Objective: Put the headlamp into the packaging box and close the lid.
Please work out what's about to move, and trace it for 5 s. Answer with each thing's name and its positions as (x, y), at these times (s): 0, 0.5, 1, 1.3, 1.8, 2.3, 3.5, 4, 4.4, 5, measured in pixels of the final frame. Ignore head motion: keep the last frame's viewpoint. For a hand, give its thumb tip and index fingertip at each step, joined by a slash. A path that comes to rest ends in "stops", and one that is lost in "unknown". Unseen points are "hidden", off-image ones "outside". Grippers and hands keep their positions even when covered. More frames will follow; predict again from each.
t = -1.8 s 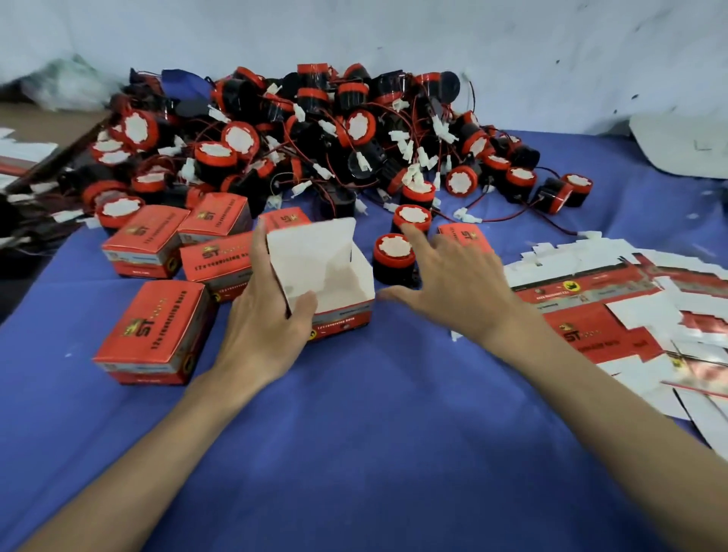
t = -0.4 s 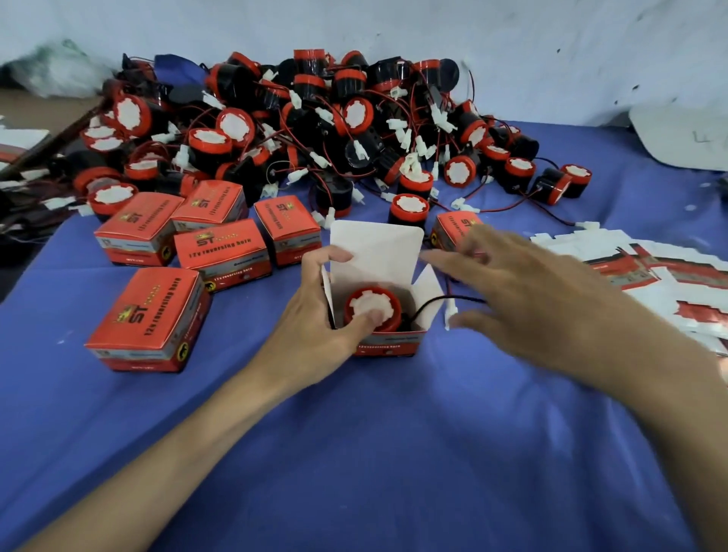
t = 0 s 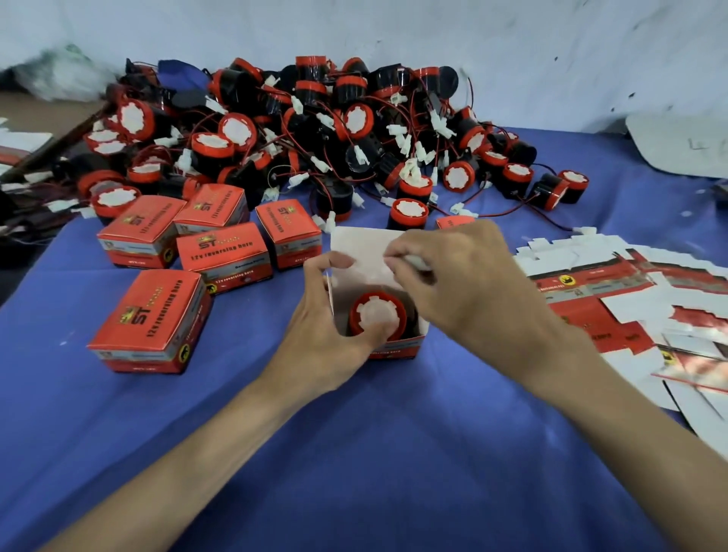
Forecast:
red packaging box: (375, 305) (370, 297) (374, 304) (374, 302) (366, 314) (363, 311) (379, 339) (373, 342) (375, 347) (378, 348)
red and black round headlamp: (378, 315) (349, 327) (356, 323) (360, 321) (369, 317) (369, 317) hidden hidden hidden hidden
left hand: (398, 322)/(359, 264) (392, 335)/(362, 261) (375, 319)/(369, 255) (348, 280)/(359, 249) (359, 290)/(352, 273) (349, 272)/(361, 271) (375, 330)/(395, 279) (376, 331)/(382, 293) (377, 335)/(382, 302) (373, 347)/(393, 303)
right hand: (390, 258)/(388, 264) (339, 310)/(332, 323) (348, 311)/(337, 322) (339, 310)/(331, 321) (421, 318)/(401, 282) (405, 327)/(381, 299) (404, 332)/(421, 306) (398, 338)/(395, 295) (401, 340)/(395, 306) (407, 342)/(401, 311)

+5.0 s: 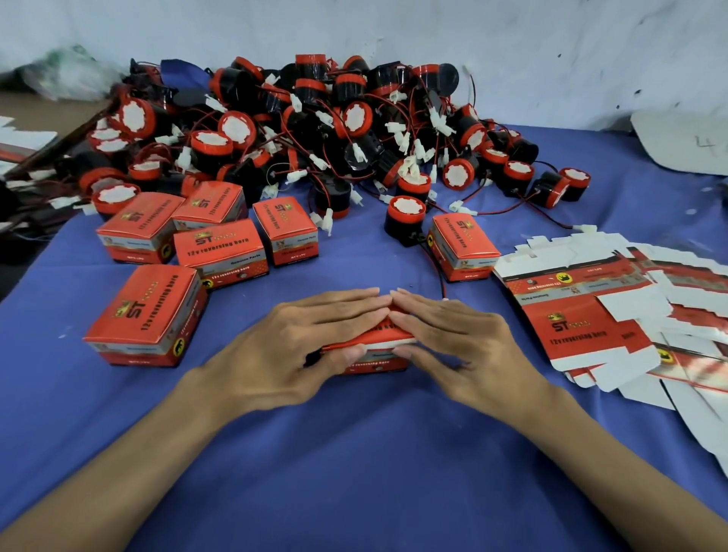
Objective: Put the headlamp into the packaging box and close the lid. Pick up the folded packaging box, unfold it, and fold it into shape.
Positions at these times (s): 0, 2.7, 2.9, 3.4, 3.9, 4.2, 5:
red packaging box: (370, 344) (273, 277) stops
red packaging box: (572, 310) (382, 399) (391, 373) (385, 372) (386, 377) (387, 381) (393, 364)
left hand: (365, 343)/(386, 300) (366, 328)/(404, 273) (356, 296)/(401, 256) (375, 316)/(353, 305) (378, 314)/(403, 330) (376, 313)/(393, 329) (393, 327)/(386, 283)
right hand: (399, 338)/(393, 307) (371, 374)/(395, 314) (400, 325)/(405, 295) (420, 306)/(413, 307) (397, 314)/(388, 274) (395, 310)/(392, 349) (400, 314)/(408, 300)

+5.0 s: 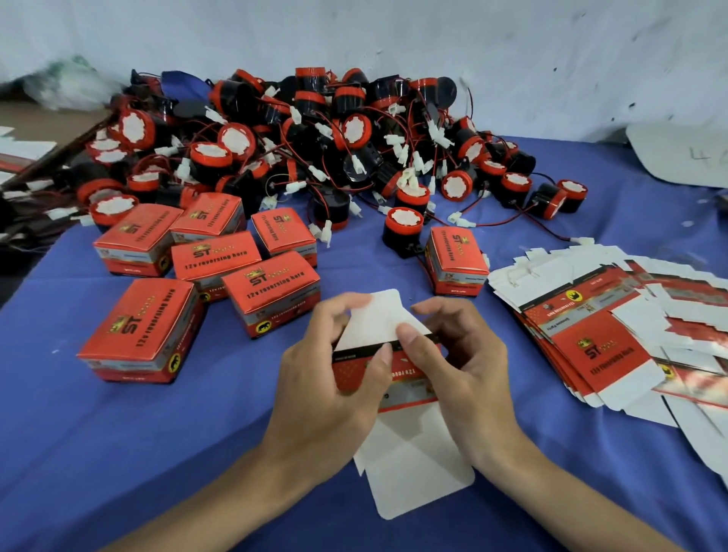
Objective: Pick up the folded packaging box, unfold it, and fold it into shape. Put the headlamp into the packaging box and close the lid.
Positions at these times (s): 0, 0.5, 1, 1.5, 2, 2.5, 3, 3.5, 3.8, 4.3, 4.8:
red packaging box: (392, 381) (393, 383) (393, 396) (400, 381) (419, 322) (348, 291) (339, 294) (341, 323) (340, 318) (347, 307) (352, 302)
red and black round headlamp: (403, 229) (403, 229) (403, 229) (403, 229) (403, 229) (403, 229) (388, 225) (335, 291) (327, 305) (330, 312) (340, 314)
left hand: (392, 344)/(386, 299) (386, 342)/(396, 308) (389, 341)/(395, 364) (414, 361)/(422, 330) (415, 385)/(386, 286) (332, 298)/(297, 236) (303, 305)/(313, 265) (306, 307)/(330, 257) (316, 290)/(325, 262) (351, 305)/(336, 270) (365, 315)/(333, 268)
right hand: (400, 331)/(408, 316) (395, 330)/(402, 342) (404, 333)/(418, 367) (419, 312)/(426, 321) (375, 346)/(370, 361) (385, 242)/(360, 237) (383, 231)/(393, 204) (332, 314)/(332, 242) (340, 310)/(331, 287) (385, 312)/(323, 300) (424, 393)/(399, 331)

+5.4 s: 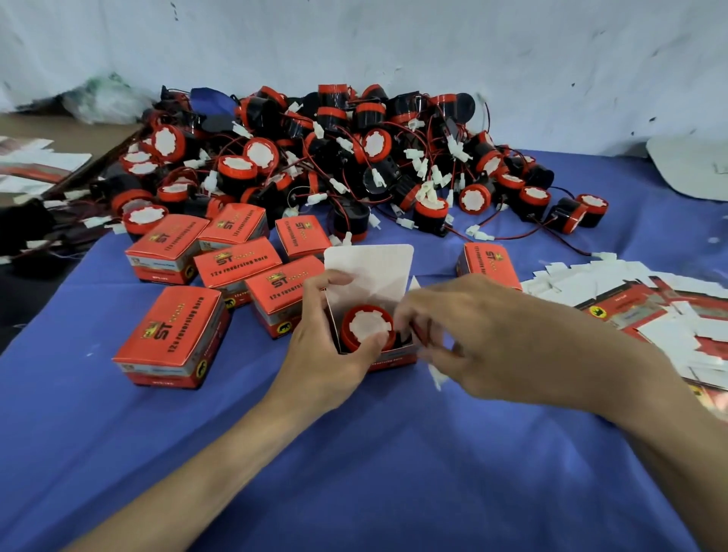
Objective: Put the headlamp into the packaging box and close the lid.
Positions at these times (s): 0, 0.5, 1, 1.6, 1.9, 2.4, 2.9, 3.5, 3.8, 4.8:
red packaging box: (371, 313) (381, 314) (379, 304) (385, 306) (388, 313) (386, 316) (389, 318) (396, 349) (399, 345) (379, 324)
left hand: (385, 334)/(356, 284) (396, 353)/(373, 285) (376, 361)/(373, 289) (400, 369)/(377, 282) (400, 361)/(371, 279) (401, 362)/(372, 288) (367, 311)/(361, 265) (382, 328)/(394, 302) (416, 361)/(405, 305) (383, 341)/(384, 303)
right hand: (410, 345)/(397, 333) (354, 322)/(359, 298) (350, 334)/(347, 326) (355, 332)/(350, 333) (367, 331)/(351, 316) (353, 328)/(355, 352) (365, 339)/(353, 355) (447, 312)/(439, 288) (427, 333)/(415, 310) (468, 312)/(488, 275)

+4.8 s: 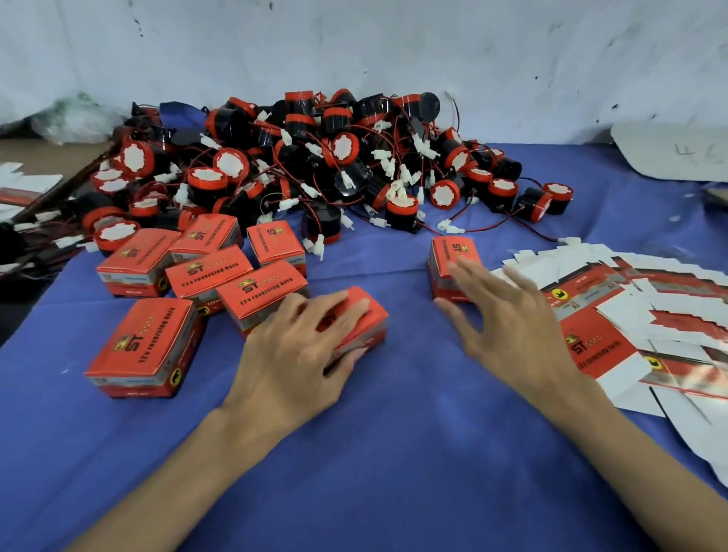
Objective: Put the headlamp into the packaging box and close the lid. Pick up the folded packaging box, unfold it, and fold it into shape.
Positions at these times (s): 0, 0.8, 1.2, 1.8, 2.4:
red packaging box: (350, 321) (315, 287) stops
red packaging box: hidden (487, 312) (408, 427) (398, 430) (388, 328)
left hand: (354, 338)/(353, 301) (329, 291)/(334, 261) (378, 354)/(413, 361) (360, 389)/(406, 360) (322, 293)/(367, 302)
right hand: (435, 304)/(453, 267) (572, 220)/(552, 232) (407, 311)/(404, 327) (385, 349)/(395, 345) (429, 300)/(432, 300)

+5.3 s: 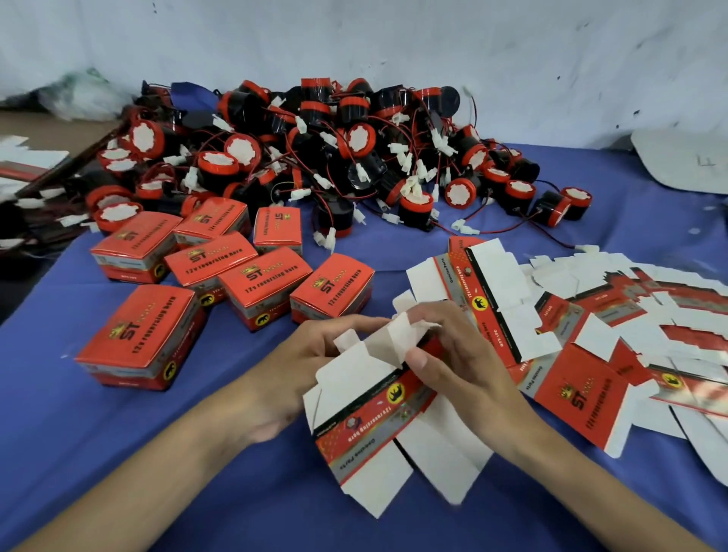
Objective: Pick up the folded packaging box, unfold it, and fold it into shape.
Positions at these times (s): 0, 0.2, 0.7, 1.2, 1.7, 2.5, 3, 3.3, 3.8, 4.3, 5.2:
red packaging box: (384, 410) (387, 408) (404, 382) (401, 396) (389, 392) (396, 388) (399, 384) (395, 382) (398, 384) (398, 388) (400, 317)
left hand: (369, 360)/(400, 331) (383, 371)/(404, 343) (397, 347)/(371, 306) (403, 342)/(419, 334) (377, 333)/(373, 304) (396, 354)/(393, 320) (384, 330)/(402, 290) (364, 328)/(384, 296) (369, 325)/(397, 307) (383, 336)/(385, 360) (415, 357)/(404, 326)
right hand: (407, 353)/(396, 322) (362, 412)/(401, 315) (408, 340)/(430, 305) (403, 340)/(409, 283) (406, 344)/(378, 341) (416, 333)/(402, 324) (429, 330)/(408, 281) (424, 346)/(405, 293) (425, 336)/(405, 305) (421, 334)/(405, 345) (433, 327)/(394, 300)

